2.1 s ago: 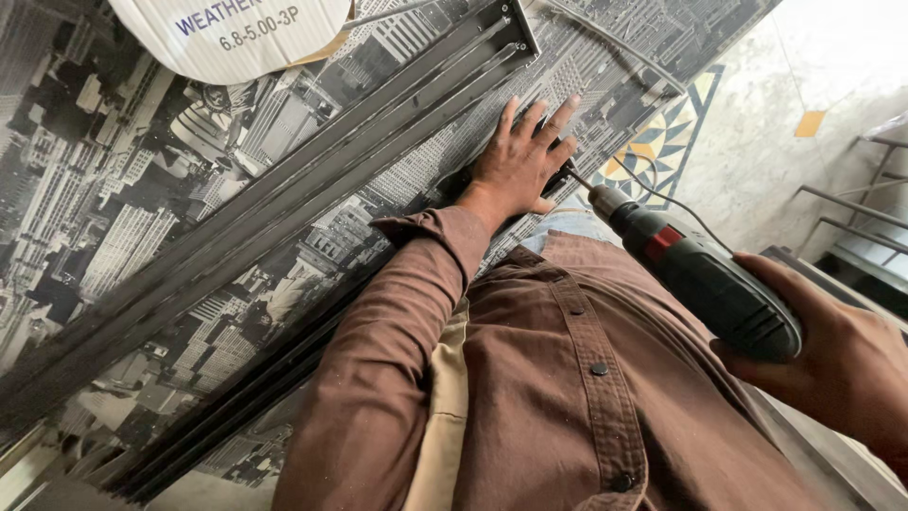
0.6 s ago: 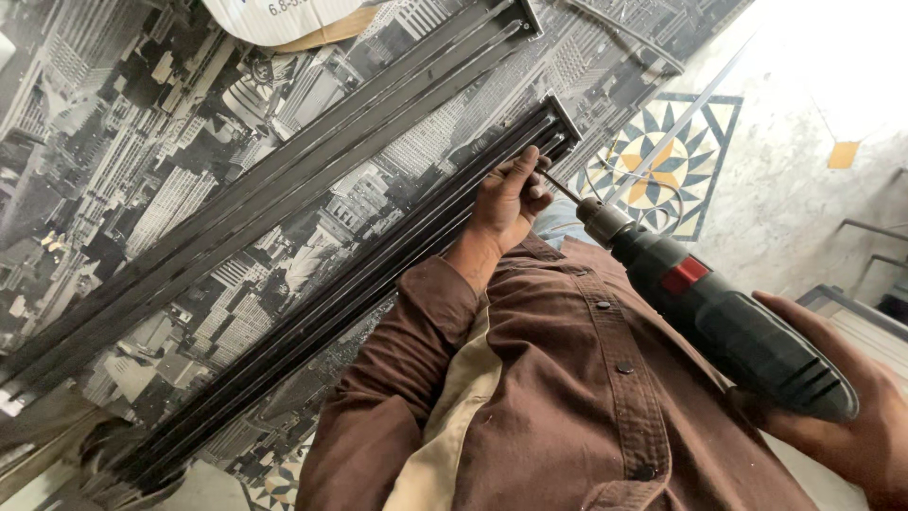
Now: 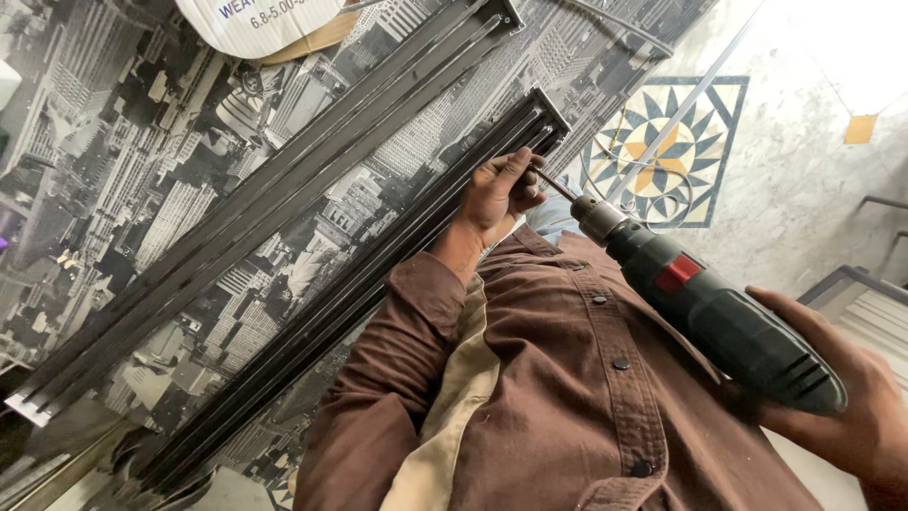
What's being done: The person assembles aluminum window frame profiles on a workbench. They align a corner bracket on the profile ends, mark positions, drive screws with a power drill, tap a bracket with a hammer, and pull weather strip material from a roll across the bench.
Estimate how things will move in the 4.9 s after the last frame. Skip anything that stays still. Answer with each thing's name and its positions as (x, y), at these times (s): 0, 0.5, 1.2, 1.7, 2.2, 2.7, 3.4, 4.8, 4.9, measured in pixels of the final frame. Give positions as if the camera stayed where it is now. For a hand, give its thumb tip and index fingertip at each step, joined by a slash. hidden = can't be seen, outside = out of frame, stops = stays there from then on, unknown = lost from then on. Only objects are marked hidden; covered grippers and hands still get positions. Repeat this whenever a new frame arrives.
green power drill: (695, 298) (677, 276) (682, 229) (675, 222) (662, 228) (663, 228) (670, 226) (855, 160) (853, 146)
black aluminum track profile: (340, 288) (340, 288) (325, 303) (326, 299) (280, 323) (248, 309) (251, 297) (346, 262) (346, 262)
left hand: (521, 152)/(540, 165) (514, 147)/(550, 159) (555, 172)/(561, 111) (556, 174)/(563, 114) (553, 187)/(568, 121) (558, 185)/(567, 130) (555, 170)/(568, 136) outside outside
right hand: (736, 401)/(762, 294) (705, 361)/(735, 273) (712, 314)/(747, 225) (706, 305)/(739, 216) (710, 307)/(722, 210) (724, 299)/(708, 199) (754, 287)/(711, 197) (881, 235)/(884, 208) (881, 221)/(883, 183)

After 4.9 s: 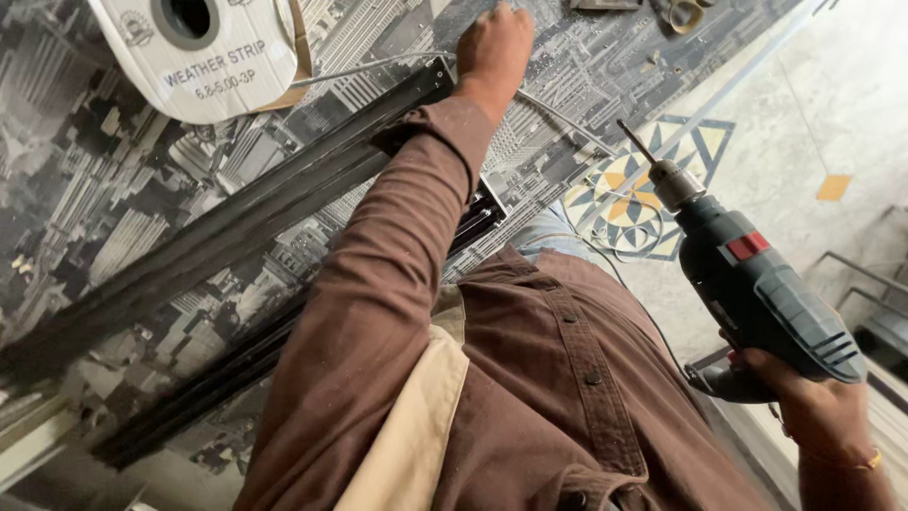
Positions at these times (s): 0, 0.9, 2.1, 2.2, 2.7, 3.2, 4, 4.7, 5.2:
green power drill: (746, 280) (596, 361) (598, 363) (592, 352) (544, 306) (537, 294) (533, 279) (547, 286) (505, 272)
black aluminum track profile: (267, 348) (267, 348) (277, 351) (275, 351) (262, 343) (261, 337) (253, 295) (258, 298) (256, 307)
left hand: (522, 5)/(512, 17) (439, 214)/(448, 215) (481, 248)/(465, 195) (481, 248)/(466, 197) (488, 248)/(472, 202) (490, 251)/(477, 206) (478, 240)/(480, 210) (478, 240)/(481, 209) (478, 232)/(478, 206)
right hand: (751, 354)/(763, 318) (673, 406)/(676, 314) (674, 408)/(709, 326) (673, 403)/(707, 319) (646, 378)/(674, 282) (640, 378)/(666, 276) (639, 373)/(629, 278) (667, 373)/(636, 278) (645, 344)/(586, 267)

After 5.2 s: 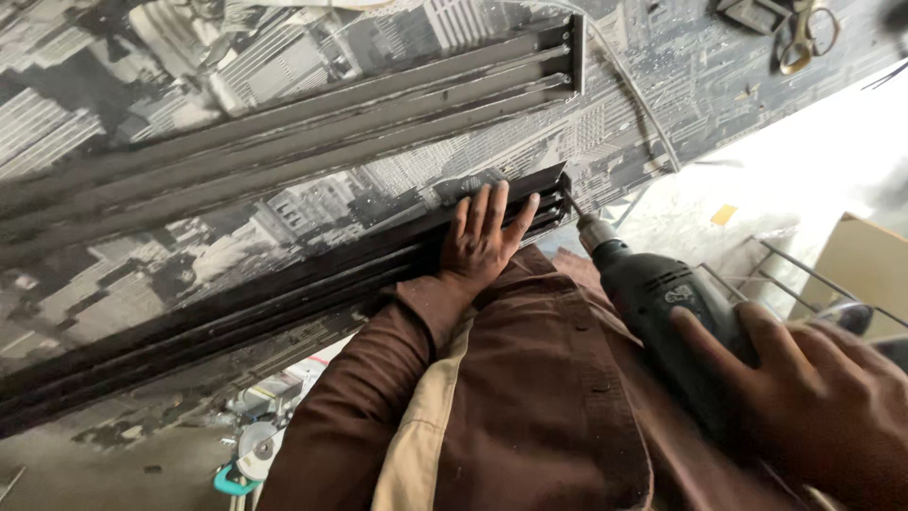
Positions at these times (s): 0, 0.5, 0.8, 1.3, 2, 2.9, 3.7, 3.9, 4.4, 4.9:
green power drill: (667, 315) (786, 243) (862, 95) outside hidden hidden (887, 5) stops
black aluminum track profile: (298, 295) (293, 289) (296, 300) (243, 273) (194, 396) (269, 229) (163, 300) (181, 312) (210, 290) (227, 278)
left hand: (515, 219)/(534, 194) (512, 228)/(530, 184) (474, 216)/(429, 194) (288, 237)/(317, 262) (277, 326)/(261, 318) (287, 262)/(224, 216) (361, 251)/(309, 180) (366, 244)/(334, 183) (392, 232)/(367, 167) (403, 230)/(371, 159)
right hand: (718, 381)/(683, 301) (816, 310)/(820, 244) outside/(825, 129) outside (540, 189)/(507, 140) (447, 146)/(420, 118) (461, 173)/(444, 182) (451, 226)/(445, 210) (531, 145)/(532, 121) (592, 74)/(593, 63)

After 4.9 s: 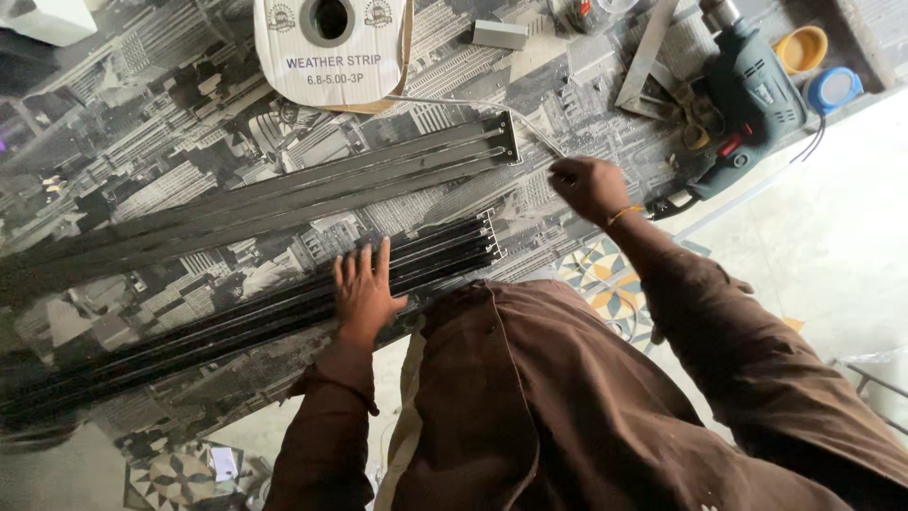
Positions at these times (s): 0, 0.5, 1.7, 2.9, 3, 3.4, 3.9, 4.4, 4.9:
black aluminum track profile: (263, 315) (260, 317) (271, 315) (266, 322) (271, 321) (313, 314) (279, 322) (285, 318) (286, 315)
hammer: (865, 43) (865, 43) hidden hidden hidden outside (778, 231) (555, 308) (547, 316)
small metal end bracket: hidden hidden (506, 228) (493, 244) stops
left hand: (407, 299)/(384, 237) (467, 280)/(443, 215) (440, 286)/(424, 230) (448, 285)/(429, 225) (447, 286)/(428, 225) (450, 290)/(430, 227) (486, 283)/(475, 215) (488, 279)/(501, 227) (491, 276)/(500, 227)
right hand: (552, 178)/(554, 171) (527, 62)/(522, 45) (513, 236)/(522, 228) (607, 187)/(597, 180) (705, 138)/(695, 129) (845, 28)/(849, 0) (770, 225)/(789, 193) (540, 320)/(561, 284) (528, 326)/(551, 286)

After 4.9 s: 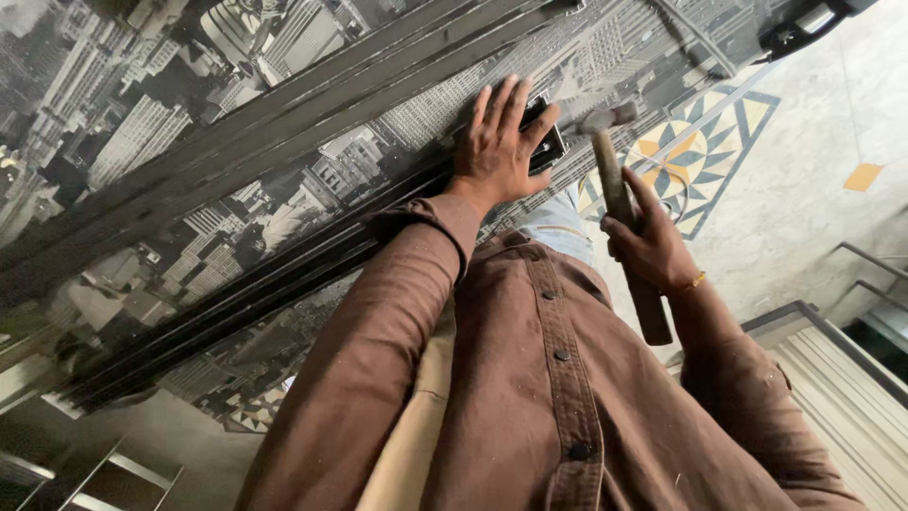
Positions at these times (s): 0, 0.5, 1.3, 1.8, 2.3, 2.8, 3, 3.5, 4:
green power drill: (816, 17) (816, 17) (816, 17) (816, 17) outside outside (801, 268) (705, 319) (755, 315)
black aluminum track profile: (319, 255) (301, 269) stops
hammer: (621, 206) (684, 142) outside outside outside hidden hidden hidden hidden
left hand: (549, 169)/(561, 100) (543, 169)/(556, 100) outside outside outside outside (564, 74)/(574, 63) (508, 137)/(519, 128) (530, 189)/(540, 103)
right hand: (604, 223)/(628, 168) (662, 167)/(693, 112) outside outside outside outside/(859, 199) (787, 319)/(774, 253) (709, 350)/(728, 274) (741, 357)/(764, 302)

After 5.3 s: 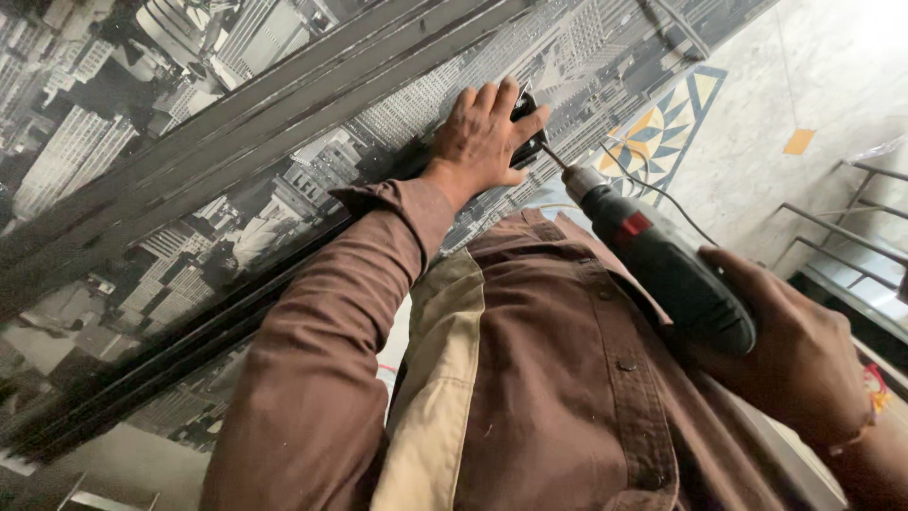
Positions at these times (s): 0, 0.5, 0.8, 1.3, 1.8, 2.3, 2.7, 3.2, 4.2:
green power drill: (653, 255) (652, 264) (658, 260) (653, 256) (645, 236) (744, 263) (740, 291) (730, 338) (765, 299)
black aluminum track profile: (248, 305) (246, 311) (240, 314) (231, 312) (229, 311) (271, 285) stops
left hand: (518, 174)/(547, 103) (524, 178)/(551, 109) (523, 182)/(547, 113) (523, 180)/(545, 118) (522, 182)/(550, 114) (546, 157)/(514, 69) (444, 133)/(444, 129) (523, 182)/(541, 186) (480, 174)/(455, 103)
right hand: (687, 340)/(714, 256) (704, 374)/(695, 269) (713, 376)/(694, 274) (732, 342)/(685, 267) (713, 321)/(665, 250) (763, 352)/(807, 250) (743, 363)/(784, 282) (744, 387)/(761, 309) (754, 346)/(790, 274)

